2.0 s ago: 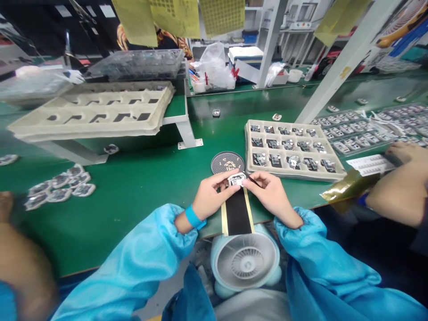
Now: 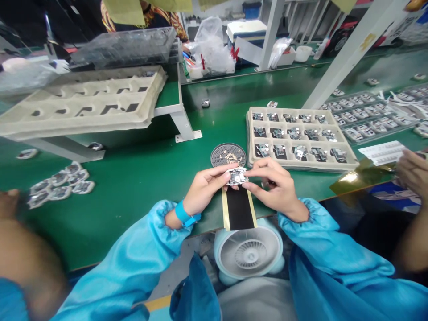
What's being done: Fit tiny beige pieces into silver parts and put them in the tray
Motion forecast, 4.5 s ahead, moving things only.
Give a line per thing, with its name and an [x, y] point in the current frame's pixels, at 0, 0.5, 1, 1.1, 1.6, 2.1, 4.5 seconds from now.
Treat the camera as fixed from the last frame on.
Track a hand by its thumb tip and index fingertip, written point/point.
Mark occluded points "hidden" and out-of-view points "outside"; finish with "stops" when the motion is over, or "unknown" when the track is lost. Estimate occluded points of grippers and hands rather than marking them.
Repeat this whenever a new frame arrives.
black tweezers: [257, 182] [264, 186] [260, 171] [260, 172] [253, 171] [255, 176] [279, 169]
white and silver housing: [205, 103] [205, 103] [205, 103] [205, 103] [205, 103] [205, 103] [156, 129]
left hand: [232, 175]/[238, 164] [240, 189]/[241, 168] [238, 184]/[239, 169] [238, 185]/[239, 168] [237, 182]/[238, 170] [237, 183]/[239, 178] [166, 138]/[157, 129]
right hand: [244, 183]/[243, 172] [249, 186]/[245, 176] [242, 181]/[244, 171] [243, 181]/[244, 170] [237, 181]/[239, 177] [240, 184]/[241, 180] [266, 175]/[265, 175]

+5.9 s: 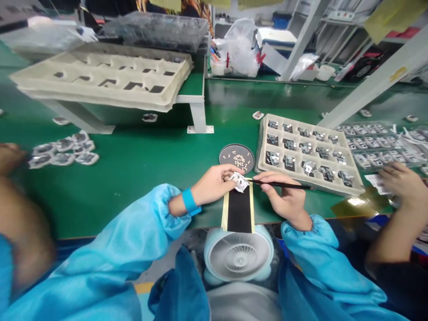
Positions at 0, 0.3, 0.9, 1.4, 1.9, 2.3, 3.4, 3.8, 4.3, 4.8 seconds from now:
black tweezers: [280, 184] [279, 184] [275, 183] [303, 182] [277, 178] [266, 174] [272, 186] [289, 182] stops
white and silver housing: [239, 182] [237, 180] [245, 185] [246, 185] [237, 183] [229, 184] [233, 187] [243, 187] [255, 182] [241, 185]
left hand: [235, 184]/[244, 175] [236, 183]/[244, 174] [245, 186]/[249, 177] [247, 187]/[247, 177] [239, 177]/[243, 175] [229, 182]/[235, 183] [234, 186]/[241, 180] [238, 190]/[241, 182] [241, 186]/[241, 181] [237, 189]/[242, 179]
right hand: [262, 187]/[261, 182] [263, 186]/[261, 182] [264, 185]/[267, 183] [280, 174]/[285, 176] [260, 180]/[262, 178] [250, 176]/[253, 175] [257, 190]/[261, 187] [275, 180]/[281, 178] [279, 181]/[283, 180] [273, 182]/[278, 181]

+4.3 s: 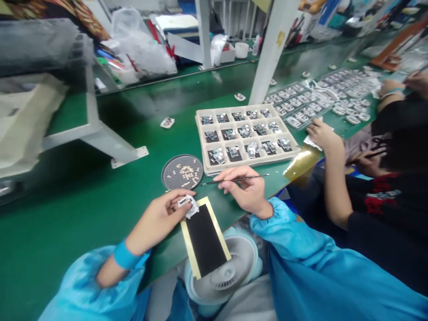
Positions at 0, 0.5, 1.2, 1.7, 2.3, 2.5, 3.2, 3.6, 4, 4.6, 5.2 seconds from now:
black tweezers: [233, 179] [233, 181] [234, 183] [223, 191] [224, 188] [226, 191] [248, 178] [238, 142] [243, 141] [239, 150] [197, 184]
white and silver housing: [189, 206] [190, 205] [188, 204] [188, 205] [189, 205] [189, 203] [185, 199] [183, 193] [184, 197] [168, 194] [174, 190]
small silver circuit board: [233, 153] [233, 153] [233, 153] [233, 153] [233, 153] [233, 153] [233, 153] [233, 153] [237, 152] [228, 154] [179, 190]
left hand: [195, 203]/[196, 195] [192, 208]/[196, 193] [186, 210]/[194, 193] [187, 209]/[195, 193] [188, 208]/[194, 192] [188, 208]/[194, 191] [187, 201]/[186, 189] [186, 199]/[184, 183] [190, 198]/[184, 183] [156, 186]/[170, 179] [172, 203]/[173, 177]
right hand: [222, 185]/[227, 180] [219, 187]/[223, 184] [220, 188]/[225, 186] [213, 196]/[217, 193] [211, 196]/[213, 193] [211, 202]/[212, 197] [238, 180]/[232, 197] [235, 151]/[235, 148] [238, 154]/[243, 149] [223, 162]/[224, 155] [181, 197]/[190, 198]

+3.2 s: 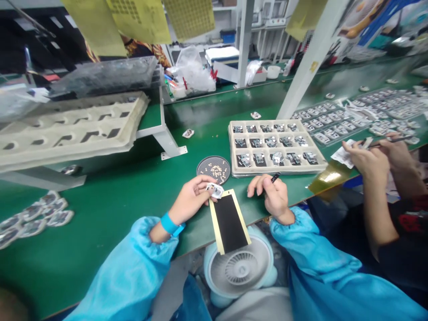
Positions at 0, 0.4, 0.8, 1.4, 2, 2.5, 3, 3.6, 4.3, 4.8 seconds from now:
black tweezers: [274, 178] [264, 149] [269, 149] [267, 155] [228, 178] [230, 175] [230, 174] [225, 172] [229, 178] [233, 178]
white and silver housing: [215, 190] [217, 186] [222, 190] [200, 184] [200, 181] [201, 182] [196, 186] [199, 183] [207, 187] [209, 189]
small silver circuit board: [260, 160] [260, 160] [263, 158] [256, 157] [213, 180] [212, 181] [212, 181] [211, 181] [214, 185] [215, 187]
left hand: [217, 191]/[216, 183] [217, 189]/[215, 177] [221, 189]/[215, 178] [198, 174]/[206, 172] [208, 188]/[210, 170] [210, 192]/[211, 170] [212, 189]/[212, 171] [212, 184]/[213, 174] [215, 188]/[216, 181] [215, 190]/[217, 184]
right hand: [264, 179]/[257, 193] [261, 156]/[261, 154] [263, 160]/[268, 156] [251, 163]/[252, 158] [215, 185]/[220, 189] [217, 185]/[221, 188] [215, 184]/[222, 184] [212, 183]/[213, 177] [215, 187]/[216, 183] [223, 182]/[221, 182]

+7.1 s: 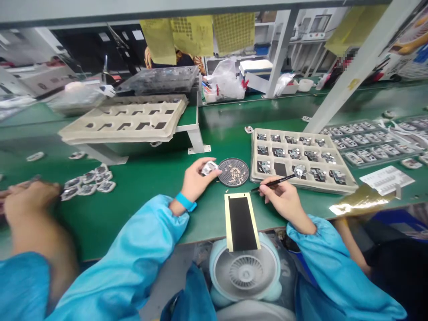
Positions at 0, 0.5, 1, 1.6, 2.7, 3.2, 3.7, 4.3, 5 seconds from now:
black tweezers: [276, 182] [272, 187] [269, 189] [263, 192] [261, 191] [258, 181] [261, 184] [265, 186] [259, 200]
white and silver housing: [209, 168] [229, 181] [235, 188] [234, 189] [230, 185] [235, 181] [229, 185] [227, 194] [229, 199]
left hand: [220, 172]/[215, 161] [236, 184]/[232, 175] [237, 192]/[236, 181] [238, 190]/[237, 181] [234, 188]/[232, 177] [238, 187]/[238, 174] [235, 192]/[228, 180] [233, 201]/[227, 183] [234, 204]/[229, 189]
right hand: [262, 186]/[262, 186] [260, 191]/[258, 188] [252, 193]/[252, 189] [253, 196]/[253, 195] [252, 195]/[250, 192] [254, 183]/[256, 183] unknown

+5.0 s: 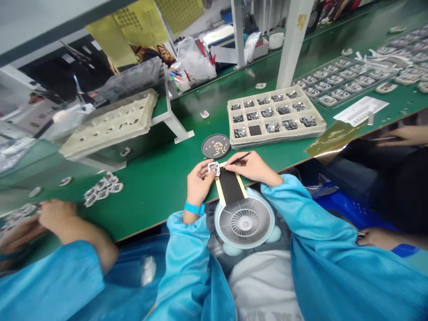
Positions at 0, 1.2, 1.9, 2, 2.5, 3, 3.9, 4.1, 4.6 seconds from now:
black tweezers: [236, 160] [230, 156] [224, 152] [229, 151] [250, 121] [249, 125] [238, 150] stops
white and silver housing: [213, 169] [214, 169] [212, 170] [213, 170] [203, 168] [215, 158] [224, 157] stops
small silver circuit board: hidden hidden hidden hidden hidden [242, 126] [225, 156] stops
left hand: [218, 170]/[213, 161] [216, 170]/[212, 161] [215, 170]/[211, 161] [216, 170]/[212, 162] [210, 167]/[200, 161] [215, 152]/[218, 152] [221, 156]/[225, 149] [226, 162]/[226, 150] [226, 162]/[226, 149]
right hand: [227, 168]/[226, 166] [219, 163]/[219, 161] [213, 154]/[217, 156] [217, 152]/[221, 155] [242, 126]/[245, 128] [241, 132]/[245, 128] [228, 158]/[233, 162] stops

